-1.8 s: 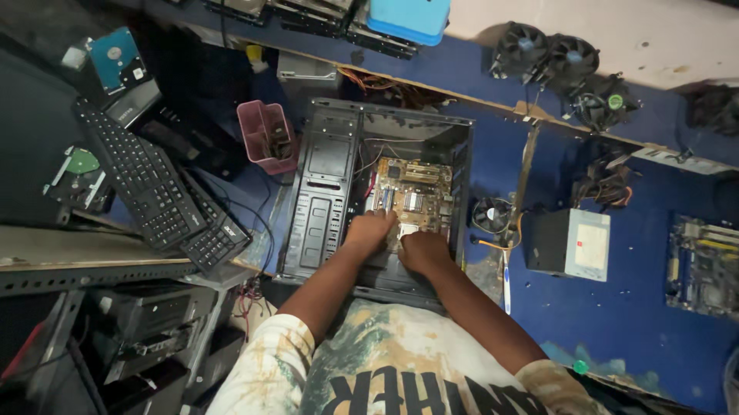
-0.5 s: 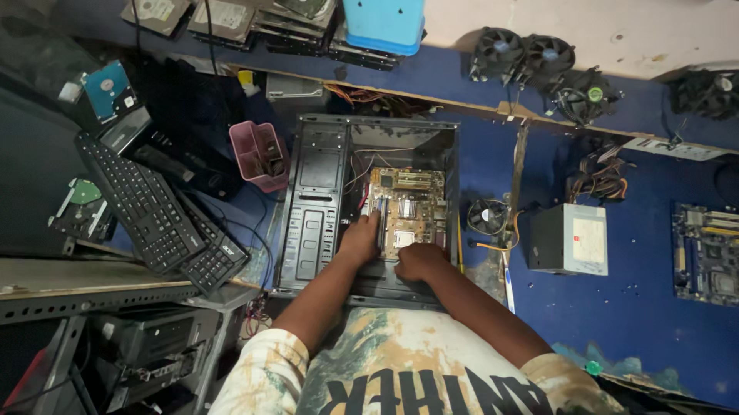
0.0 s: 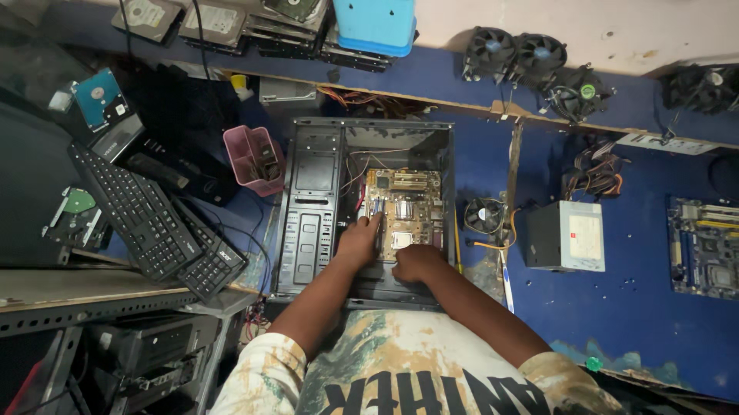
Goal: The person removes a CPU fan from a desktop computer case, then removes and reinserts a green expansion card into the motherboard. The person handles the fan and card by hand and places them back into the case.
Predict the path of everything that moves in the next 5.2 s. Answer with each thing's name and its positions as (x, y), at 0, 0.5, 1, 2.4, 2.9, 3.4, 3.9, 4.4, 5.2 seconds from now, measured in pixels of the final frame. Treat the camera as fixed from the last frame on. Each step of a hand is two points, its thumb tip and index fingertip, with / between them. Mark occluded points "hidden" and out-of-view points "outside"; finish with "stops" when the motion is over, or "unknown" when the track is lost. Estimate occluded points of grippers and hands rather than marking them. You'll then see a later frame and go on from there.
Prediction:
green RAM stick: hidden hidden hidden hidden (379, 214) (431, 177) (415, 180) (396, 190) (589, 237)
left hand: (373, 250)/(379, 213) (373, 251)/(382, 215) (372, 243)/(380, 213) (381, 210)/(376, 203) (371, 209)/(371, 203) (370, 200)/(370, 194) (381, 205)/(383, 199) (396, 218)/(394, 213) (393, 226)/(393, 223)
right hand: (396, 273)/(405, 267) (396, 274)/(403, 268) (395, 274)/(403, 268) (386, 240)/(391, 236) (383, 235)/(388, 235) (415, 197)/(420, 205) (406, 202)/(412, 207) (403, 213)/(403, 205) (584, 255)/(597, 258)

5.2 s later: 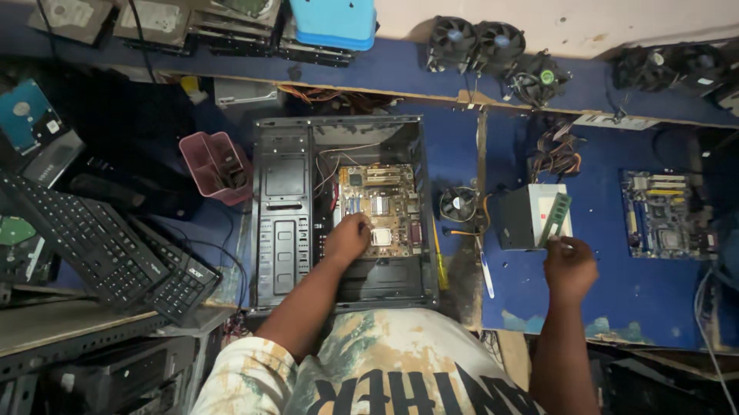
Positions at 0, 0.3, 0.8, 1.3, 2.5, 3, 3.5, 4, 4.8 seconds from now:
left hand: (367, 228)/(368, 224) (369, 235)/(370, 233) (370, 227)/(363, 228) (366, 225)/(366, 227) (370, 222)/(368, 224) (364, 228)/(367, 226) (350, 212)/(353, 208) (360, 214)/(362, 213) (355, 223)/(356, 222)
right hand: (554, 239)/(565, 241) (510, 227)/(519, 221) (393, 212)/(393, 208) (390, 214)/(390, 213) (394, 218)/(396, 206) (388, 208)/(391, 202) (388, 220)/(390, 213) (388, 225)/(389, 225) (376, 215)/(378, 212)

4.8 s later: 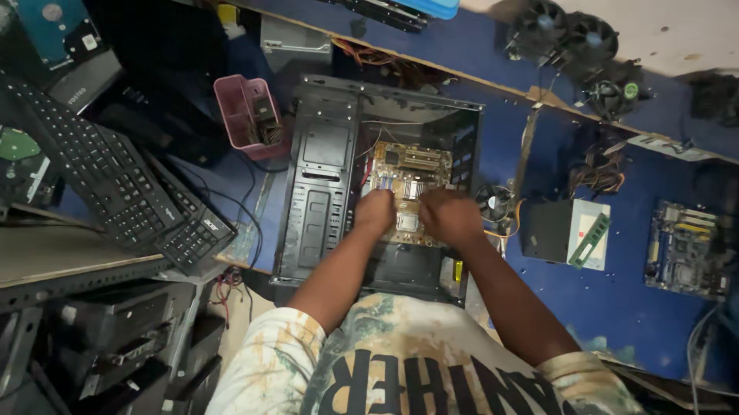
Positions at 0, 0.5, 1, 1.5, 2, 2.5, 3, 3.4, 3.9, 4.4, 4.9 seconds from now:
left hand: (387, 205)/(387, 204) (394, 213)/(401, 212) (410, 237)/(407, 217) (410, 241)/(409, 217) (394, 232)/(406, 218) (395, 228)/(405, 218) (394, 227)/(393, 221) (399, 227)/(395, 210) (397, 223)/(392, 214) (404, 229)/(397, 216) (391, 221)/(389, 215)

